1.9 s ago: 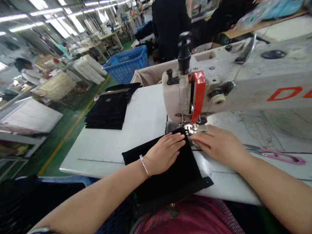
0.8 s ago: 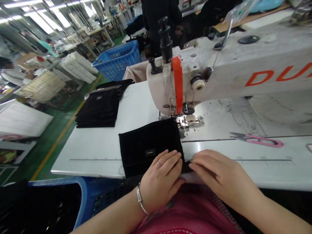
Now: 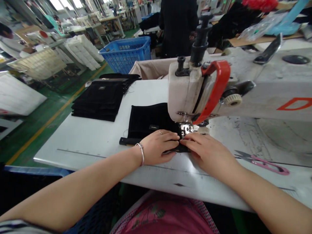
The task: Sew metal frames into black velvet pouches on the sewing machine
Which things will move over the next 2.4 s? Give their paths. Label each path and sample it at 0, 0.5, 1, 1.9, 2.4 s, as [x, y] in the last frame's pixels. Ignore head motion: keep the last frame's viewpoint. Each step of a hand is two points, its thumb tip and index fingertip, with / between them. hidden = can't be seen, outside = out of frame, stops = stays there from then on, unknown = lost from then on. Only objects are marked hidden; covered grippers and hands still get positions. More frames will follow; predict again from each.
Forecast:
black velvet pouch: [154, 127] [155, 117] [157, 118] [155, 114] [154, 114]
left hand: [175, 153]/[180, 146] [177, 139]/[179, 134] [177, 138]/[179, 139] [177, 131]/[179, 131] [177, 131]/[178, 131]
right hand: [192, 149]/[181, 143] [191, 142]/[183, 135] [189, 141]/[189, 141] [188, 136]/[184, 135] [187, 136]/[184, 135]

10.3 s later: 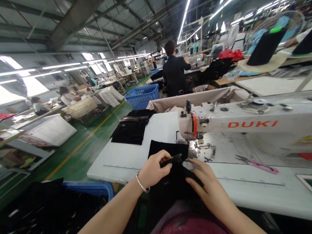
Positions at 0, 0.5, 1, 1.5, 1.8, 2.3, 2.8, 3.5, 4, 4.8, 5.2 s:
black velvet pouch: [171, 174] [179, 184] [179, 183] [158, 186] [165, 166] [170, 156] [170, 155] [169, 154] [171, 153] stops
left hand: [171, 165]/[173, 161] [171, 175]/[171, 170] [169, 175]/[171, 175] [167, 159]/[168, 161] [179, 146]/[180, 144] [186, 153]/[191, 147] [186, 151]/[191, 147] [189, 155]/[192, 148] [181, 166]/[188, 160] [178, 160]/[182, 155] [178, 160]/[182, 155]
right hand: [190, 179]/[187, 174] [196, 182]/[192, 179] [196, 184]/[197, 180] [180, 185]/[171, 185] [189, 164]/[180, 163] [197, 163]/[188, 159] [195, 162]/[188, 158] [196, 163]/[188, 159] [201, 149]/[201, 148] [201, 178]/[198, 175] [201, 181]/[196, 180]

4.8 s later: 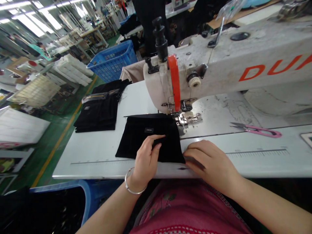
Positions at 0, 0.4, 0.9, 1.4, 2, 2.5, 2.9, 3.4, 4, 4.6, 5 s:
black velvet pouch: [150, 138] [150, 137] [150, 138] [150, 136] [150, 129] [150, 129] [149, 125] [147, 111] [146, 106] [137, 121] [168, 169]
left hand: [158, 144]/[164, 138] [158, 144]/[164, 137] [168, 156]/[176, 149] [171, 159]/[184, 143] [174, 153]/[183, 147] [176, 155]/[183, 153] [174, 148]/[180, 147] [170, 127]/[175, 128] [168, 119]/[172, 120] [150, 133]/[158, 126] [172, 135]/[176, 124]
right hand: [188, 160]/[185, 157] [189, 164]/[182, 164] [189, 167]/[182, 167] [188, 167]/[183, 168] [188, 161]/[180, 158] [189, 162]/[185, 161] [188, 156]/[180, 150] [182, 138]/[177, 131] [181, 133]/[176, 129] [192, 128]/[188, 126] [187, 135]/[177, 134]

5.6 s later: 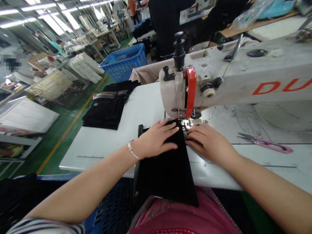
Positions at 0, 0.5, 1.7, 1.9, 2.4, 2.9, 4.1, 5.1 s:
black velvet pouch: [166, 166] [162, 155] [164, 160] [166, 161] [165, 158] [164, 161] [161, 125] [159, 106]
left hand: [178, 153]/[183, 133] [145, 182]/[156, 173] [186, 210]/[195, 202] [186, 208]/[196, 204] [183, 206]/[194, 205] [185, 212]/[193, 209] [178, 152]/[184, 151] [175, 123]/[178, 125]
right hand: [189, 143]/[186, 141] [181, 163]/[181, 146] [190, 208]/[194, 215] [192, 212]/[194, 217] [193, 212]/[193, 217] [202, 209]/[196, 210] [193, 162]/[183, 155] [189, 138]/[184, 136]

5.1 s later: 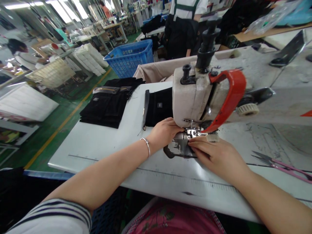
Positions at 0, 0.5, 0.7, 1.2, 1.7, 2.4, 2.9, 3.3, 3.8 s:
black velvet pouch: [165, 109] [153, 124] [153, 161] [158, 166] [158, 159] [156, 141] [158, 127] [160, 113] [158, 127]
left hand: [180, 130]/[184, 132] [177, 141]/[182, 135] [181, 153]/[186, 143] [180, 149]/[188, 139] [191, 204]/[195, 180] [186, 166]/[191, 155] [185, 147]/[189, 138] [177, 139]/[181, 136] [185, 143]/[187, 143]
right hand: [195, 150]/[189, 146] [203, 147]/[203, 144] [204, 142]/[202, 141] [197, 151]/[188, 145] [201, 186]/[211, 200] [194, 160]/[189, 154] [192, 146]/[188, 139] [202, 140]/[205, 145] [196, 147]/[190, 145]

